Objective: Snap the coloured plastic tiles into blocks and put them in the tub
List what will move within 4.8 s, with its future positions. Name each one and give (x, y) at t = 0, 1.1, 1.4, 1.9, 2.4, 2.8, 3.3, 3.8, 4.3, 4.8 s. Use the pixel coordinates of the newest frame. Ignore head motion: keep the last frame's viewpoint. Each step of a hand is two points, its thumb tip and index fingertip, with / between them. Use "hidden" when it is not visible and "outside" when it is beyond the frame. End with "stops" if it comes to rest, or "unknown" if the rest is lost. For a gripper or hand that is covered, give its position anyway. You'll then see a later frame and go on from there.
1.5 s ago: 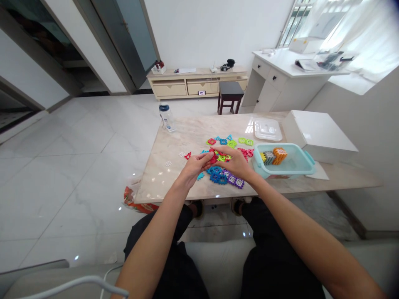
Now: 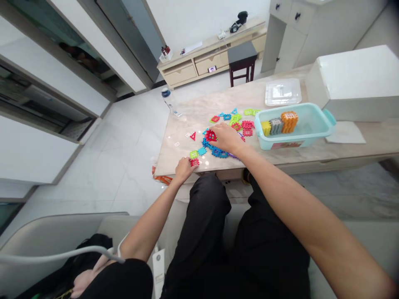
stack of red square tiles: (211, 135) (215, 139) (218, 133) (218, 130) (210, 131) (204, 133) stops
red square tile: (194, 162) (181, 158) (201, 130) (210, 128) hidden hidden hidden hidden hidden hidden
left hand: (198, 165)/(193, 161) (184, 158)/(180, 156) (206, 133)/(207, 130) (216, 131)/(216, 133) (208, 125)/(209, 137) (198, 125)/(206, 132) (201, 127)/(207, 140) (201, 126)/(205, 139) (197, 125)/(207, 136) (201, 126)/(211, 135)
right hand: (210, 141)/(209, 135) (213, 146)/(214, 139) (215, 140)/(216, 128) (218, 135)/(213, 124) (214, 137)/(209, 124) (205, 140)/(200, 125) (204, 141)/(199, 125) (205, 139)/(197, 123) stops

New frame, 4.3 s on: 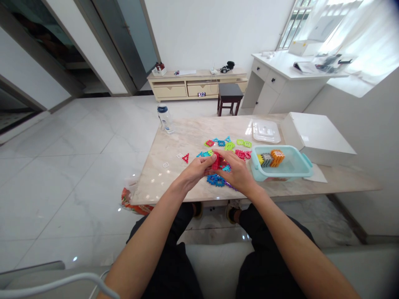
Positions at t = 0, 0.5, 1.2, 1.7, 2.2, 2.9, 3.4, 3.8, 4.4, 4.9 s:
stack of red square tiles: (216, 161) (218, 162) (220, 160) (222, 160) (222, 159) (221, 160) (216, 161) (214, 158) (215, 157) (203, 176)
left hand: (216, 156)/(218, 167) (219, 157)/(223, 166) (222, 156)/(225, 166) (225, 154)/(229, 165) (227, 155)/(231, 162) (226, 156)/(228, 164) (223, 163)/(220, 166) (220, 159)/(220, 163) (218, 158)/(219, 158) (207, 175)/(202, 174)
right hand: (214, 168)/(211, 151) (215, 169)/(212, 152) (217, 168)/(215, 153) (218, 168)/(218, 153) (218, 167)/(219, 153) (218, 166)/(216, 153) (220, 165)/(214, 156) (217, 165)/(213, 152) (218, 162)/(216, 148) (205, 181)/(202, 169)

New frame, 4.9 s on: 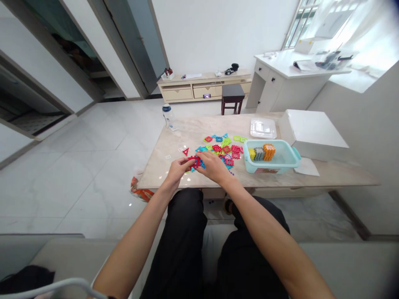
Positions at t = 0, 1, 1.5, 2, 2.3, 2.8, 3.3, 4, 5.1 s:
stack of red square tiles: (195, 163) (195, 177) stops
left hand: (197, 160)/(195, 162) (199, 174)/(193, 174) (198, 174)/(192, 174) (199, 173)/(189, 172) (198, 172)/(191, 169) (217, 228)/(215, 204) (204, 241)/(200, 218) (201, 243)/(197, 221) (199, 253)/(191, 228)
right hand: (197, 167)/(195, 157) (204, 165)/(207, 162) (206, 166)/(209, 165) (206, 167)/(208, 165) (211, 166)/(212, 164) (239, 173)/(237, 173) (245, 208)/(248, 198) (242, 231)/(248, 212) (248, 228)/(255, 209)

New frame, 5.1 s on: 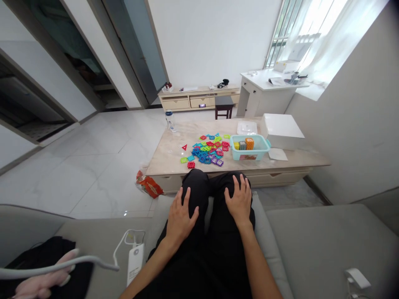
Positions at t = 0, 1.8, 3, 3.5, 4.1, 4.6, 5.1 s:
red square tile: hidden hidden (215, 144) (215, 143) (198, 161) (197, 163) (182, 162)
right hand: (230, 189)/(234, 176) (199, 148)/(199, 145) (210, 145)/(212, 144) (213, 141)/(215, 141) (197, 158)/(200, 156) (196, 158)/(199, 157) (204, 152)/(204, 154)

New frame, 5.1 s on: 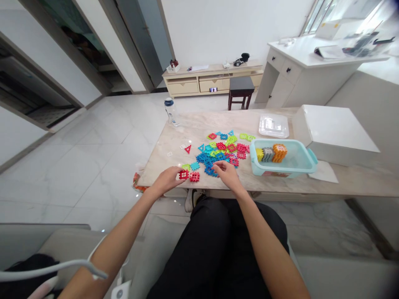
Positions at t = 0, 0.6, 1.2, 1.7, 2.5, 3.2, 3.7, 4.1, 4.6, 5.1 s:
stack of red square tiles: (195, 177) (195, 177) (195, 177) (195, 177) (195, 177) (197, 177) (199, 177) (198, 177) (194, 178) (211, 169)
red square tile: (183, 174) (192, 175) (201, 174) (202, 186) (191, 173) hidden hidden hidden hidden hidden
left hand: (186, 179)/(185, 172) (194, 180)/(194, 174) (202, 179)/(200, 169) (202, 186)/(202, 186) (171, 208)/(171, 203) (198, 259)/(191, 227) (198, 260)/(189, 228) (197, 260)/(188, 228) (191, 256)/(186, 229) (191, 218)/(192, 204)
right hand: (213, 167)/(213, 167) (216, 165)/(215, 166) (204, 175)/(202, 179) (202, 187)/(200, 178) (189, 180)/(189, 169) (200, 180)/(198, 177) (200, 181)/(199, 175) (199, 182)/(197, 175) (196, 181)/(194, 176) (206, 176)/(209, 167)

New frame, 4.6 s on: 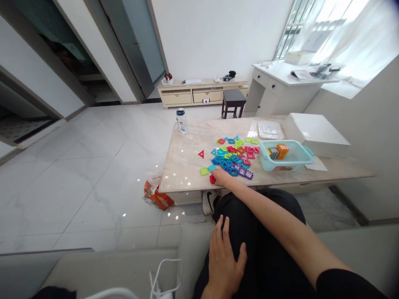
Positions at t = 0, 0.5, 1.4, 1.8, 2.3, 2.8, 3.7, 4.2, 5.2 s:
stack of red square tiles: (213, 179) (233, 167) (247, 170) (248, 173) (249, 172) (252, 171) (246, 170) (246, 168) (218, 175)
left hand: (237, 243)/(228, 218) (235, 206)/(232, 195) (253, 163)/(250, 167) (256, 167)/(252, 171) (257, 168)/(253, 171) (259, 165)/(255, 169) (253, 169)/(252, 171) (252, 167)/(249, 168) (222, 173)/(216, 172)
right hand: (216, 181)/(213, 177) (231, 173)/(231, 165) (246, 176)/(245, 164) (245, 178)/(243, 164) (247, 179)/(245, 165) (250, 176)/(248, 163) (248, 174)/(246, 162) (247, 174)/(247, 160) (252, 165)/(246, 165)

